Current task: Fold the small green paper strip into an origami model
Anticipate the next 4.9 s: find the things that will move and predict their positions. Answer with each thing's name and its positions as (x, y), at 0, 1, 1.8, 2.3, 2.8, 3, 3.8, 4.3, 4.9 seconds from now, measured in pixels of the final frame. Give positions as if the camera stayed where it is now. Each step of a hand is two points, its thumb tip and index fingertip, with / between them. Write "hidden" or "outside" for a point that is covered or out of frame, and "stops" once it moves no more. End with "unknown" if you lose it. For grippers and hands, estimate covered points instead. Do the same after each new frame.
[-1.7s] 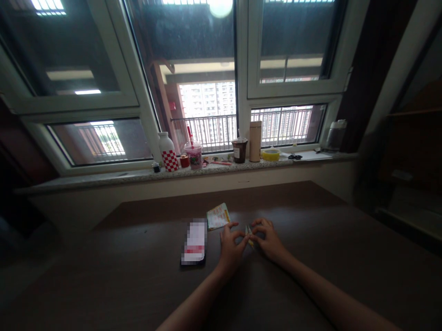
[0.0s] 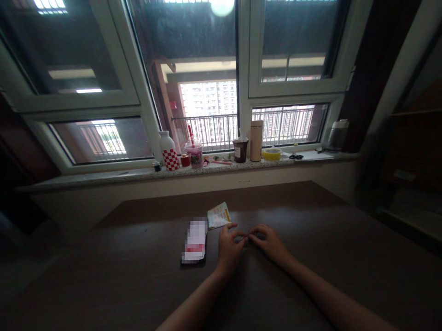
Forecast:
small green origami paper: (247, 238) (247, 235) (247, 236) (247, 236) (248, 235) (248, 237) (249, 244) (251, 243) (251, 247)

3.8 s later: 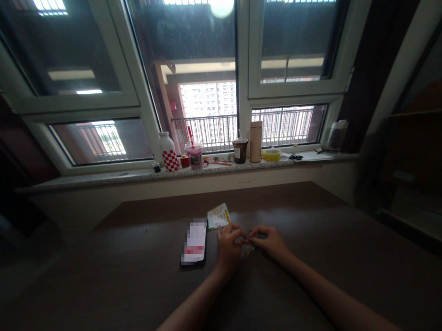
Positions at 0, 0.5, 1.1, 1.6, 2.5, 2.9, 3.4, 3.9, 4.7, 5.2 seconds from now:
small green origami paper: (249, 246) (250, 244) (251, 248) (250, 239) (250, 242) (249, 242) (249, 245) (248, 244) (245, 235) (247, 228)
left hand: (244, 239)/(248, 239) (246, 239)/(246, 238) (248, 242)/(248, 240) (249, 240)/(248, 239) (246, 235)/(246, 234) (244, 235)/(246, 236) (244, 236)/(246, 236) (243, 235)/(245, 235) (239, 232)/(240, 233) (237, 231)/(239, 224)

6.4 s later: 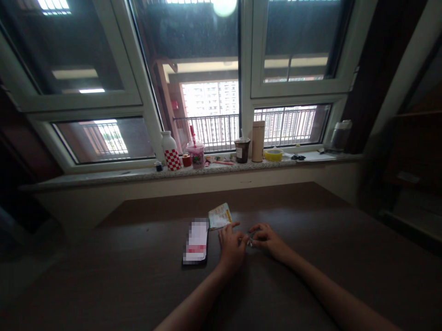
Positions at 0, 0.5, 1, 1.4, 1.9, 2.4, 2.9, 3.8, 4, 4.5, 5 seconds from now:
small green origami paper: (249, 241) (248, 238) (249, 238) (253, 243) (255, 247) (252, 242) (252, 240) (250, 237) (252, 226) (265, 218) (265, 216)
left hand: (246, 238)/(247, 242) (243, 234)/(245, 240) (243, 234)/(246, 238) (246, 237)/(247, 242) (249, 241)/(249, 246) (245, 237)/(247, 242) (245, 236)/(248, 241) (243, 234)/(244, 237) (242, 235)/(242, 232) (240, 235)/(240, 226) (240, 234)/(234, 223)
right hand: (250, 243)/(253, 246) (251, 241)/(252, 243) (252, 240)/(254, 242) (257, 244)/(257, 245) (260, 247)/(259, 247) (258, 243)/(258, 244) (258, 241)/(259, 243) (256, 239)/(255, 237) (260, 230)/(260, 227) (269, 222)/(270, 223) (270, 221)/(271, 223)

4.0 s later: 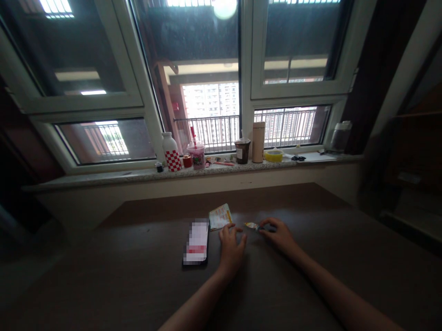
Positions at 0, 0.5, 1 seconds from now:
small green origami paper: (252, 226) (265, 219) (265, 216)
left hand: (243, 235)/(243, 232) (240, 235)/(241, 227) (241, 235)/(234, 223)
right hand: (261, 230)/(260, 228) (269, 223)/(271, 224) (270, 222)/(272, 223)

